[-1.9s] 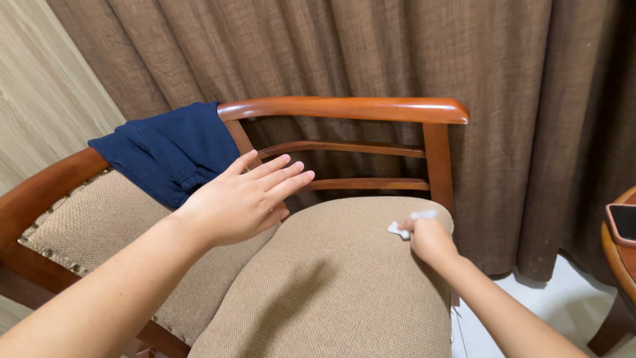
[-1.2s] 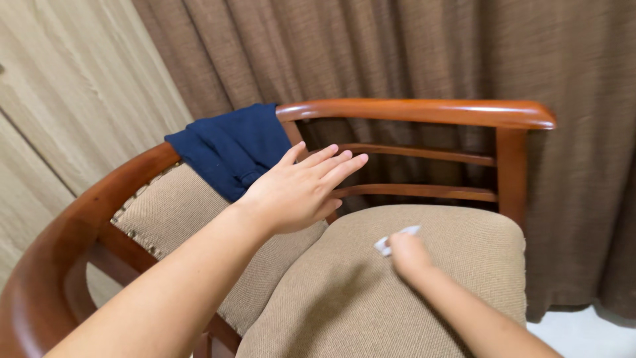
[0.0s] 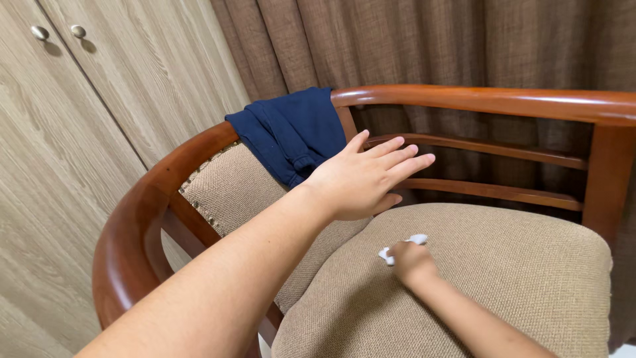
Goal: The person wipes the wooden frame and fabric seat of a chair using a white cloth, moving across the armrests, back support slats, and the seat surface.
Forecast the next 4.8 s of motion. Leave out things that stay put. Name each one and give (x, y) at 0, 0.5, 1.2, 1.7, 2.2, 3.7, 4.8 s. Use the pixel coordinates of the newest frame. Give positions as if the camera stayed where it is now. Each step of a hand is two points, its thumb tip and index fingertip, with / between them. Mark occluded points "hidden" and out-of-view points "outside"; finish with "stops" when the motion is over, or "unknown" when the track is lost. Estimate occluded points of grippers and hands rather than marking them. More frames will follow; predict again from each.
white cloth: (399, 249) (316, 355) (413, 317) (497, 256) (573, 254) (558, 272) (595, 285)
left hand: (397, 200)/(429, 154) (401, 201)/(436, 156) (411, 205)/(449, 164) (414, 209)/(453, 167) (414, 209)/(451, 168) (414, 205)/(450, 163) (421, 210)/(461, 172)
right hand: (392, 258)/(392, 258) outside (429, 335)/(413, 334) (518, 270)/(501, 258) (589, 265)/(579, 256) (578, 283)/(566, 276) (608, 280)/(601, 272)

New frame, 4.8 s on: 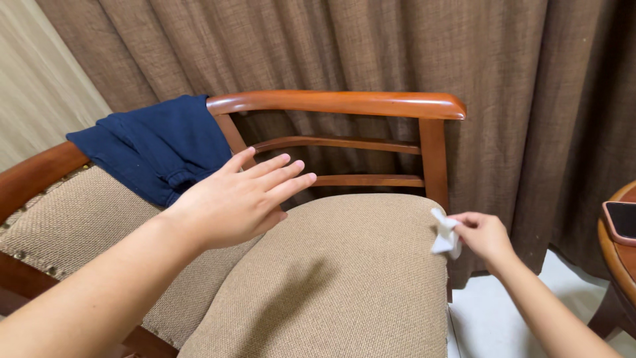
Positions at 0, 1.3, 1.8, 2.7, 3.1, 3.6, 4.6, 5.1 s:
white cloth: (444, 235) (415, 300) (402, 267) (294, 278) outside (386, 255) (442, 228) (348, 210)
left hand: (283, 217)/(311, 173) (282, 219)/(312, 175) (281, 220)/(310, 175) (279, 218)/(306, 171) (278, 216)/(304, 170) (281, 217)/(306, 172) (288, 220)/(317, 172) (314, 228)/(326, 162)
right hand: (451, 229)/(446, 223) (429, 298)/(418, 294) (407, 278)/(399, 272) (295, 296)/(286, 299) outside (405, 263)/(390, 271) (451, 231)/(440, 221) (356, 194)/(349, 188)

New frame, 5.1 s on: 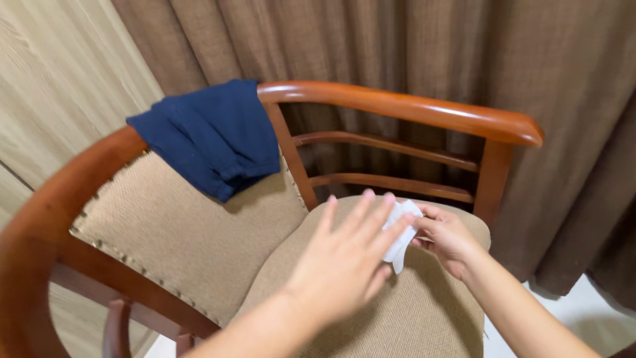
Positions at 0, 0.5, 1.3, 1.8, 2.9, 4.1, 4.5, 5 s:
white cloth: (401, 231) (459, 212) (459, 118) (422, 97) (429, 114) (382, 119) (434, 115) (488, 115)
left hand: (386, 271)/(409, 211) (377, 282)/(378, 238) (316, 178)/(327, 133) (334, 107)/(329, 70) (429, 124)/(426, 112) (366, 137)/(377, 115) (428, 128)/(432, 111) (488, 137)/(487, 123)
right hand: (412, 217)/(404, 207) (484, 184)/(464, 184) (477, 104)/(469, 103) (404, 104)/(406, 103) (500, 136)/(495, 159) (515, 123)/(497, 151) (510, 127)/(500, 154) (513, 128)/(502, 155)

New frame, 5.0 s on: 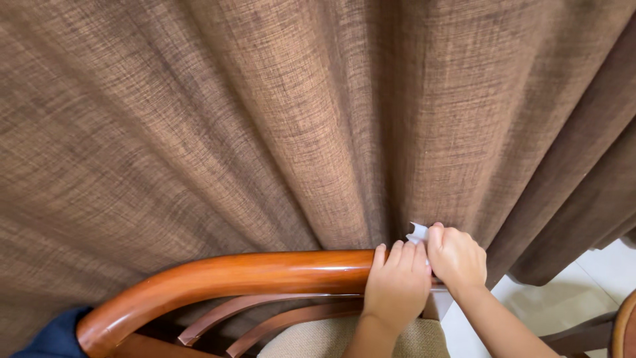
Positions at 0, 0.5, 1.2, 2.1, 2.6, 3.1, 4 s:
white cloth: (417, 235) (314, 247) (282, 254) (165, 276) (216, 258) (260, 249) (397, 243)
left hand: (428, 268)/(420, 247) (303, 267)/(300, 252) (283, 265)/(277, 258) (167, 292)/(152, 274) (225, 279)/(211, 256) (264, 276)/(252, 248) (404, 284)/(395, 244)
right hand: (439, 226)/(435, 248) (438, 230)/(430, 249) (299, 232)/(301, 244) (308, 241)/(320, 257) (314, 238)/(308, 243) (420, 239)/(413, 243) (419, 239)/(415, 241)

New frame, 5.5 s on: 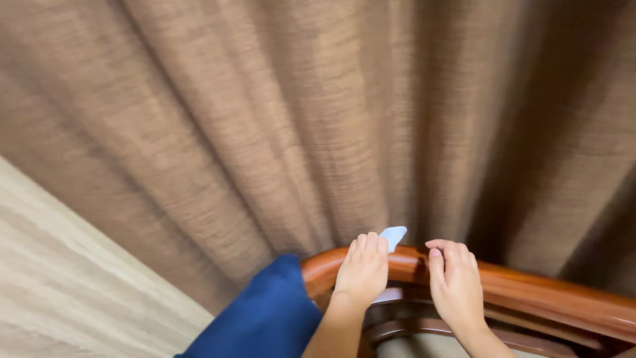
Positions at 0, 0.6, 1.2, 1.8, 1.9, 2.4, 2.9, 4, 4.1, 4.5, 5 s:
white cloth: (392, 238) (312, 256) (251, 261) (368, 236) (415, 247) (570, 257) (440, 282) (391, 228) (390, 228) (285, 263) (320, 256)
navy blue garment: (260, 318) (317, 341) (323, 330) (534, 329) (573, 337) outside (481, 350) stops
left hand: (379, 258)/(381, 250) (306, 287)/(301, 266) (239, 282)/(235, 270) (339, 269)/(329, 246) (387, 281)/(376, 255) (527, 288)/(515, 258) (433, 301)/(428, 280) (402, 238)/(396, 237) (402, 241)/(394, 237) (283, 278)/(277, 271) (338, 289)/(318, 259)
right hand: (434, 250)/(430, 245) (321, 302)/(349, 300) (335, 301)/(335, 292) outside outside outside outside/(487, 351) (413, 233)/(419, 247) (414, 234)/(419, 247) (415, 233)/(422, 245) (420, 233)/(426, 244)

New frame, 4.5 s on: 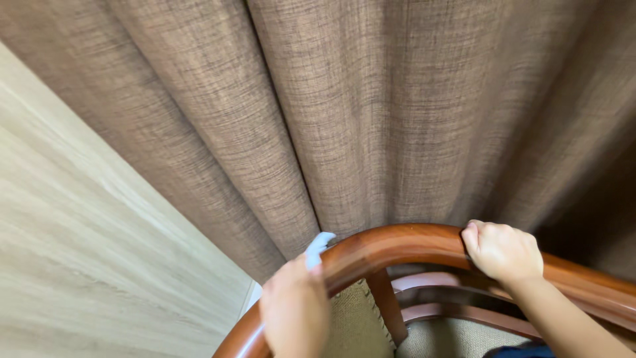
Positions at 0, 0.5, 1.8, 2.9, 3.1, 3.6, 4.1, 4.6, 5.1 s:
white cloth: (318, 249) (360, 243) (247, 307) (194, 348) (212, 328) (251, 283) outside (218, 346) (333, 255)
left hand: (317, 266)/(308, 256) (377, 283)/(358, 247) (262, 345)/(240, 311) outside outside outside outside outside outside
right hand: (470, 225)/(473, 240) (478, 226)/(480, 239) (467, 228)/(467, 223) (200, 353)/(206, 343) outside (255, 291)/(260, 282) outside outside (332, 284)/(325, 250)

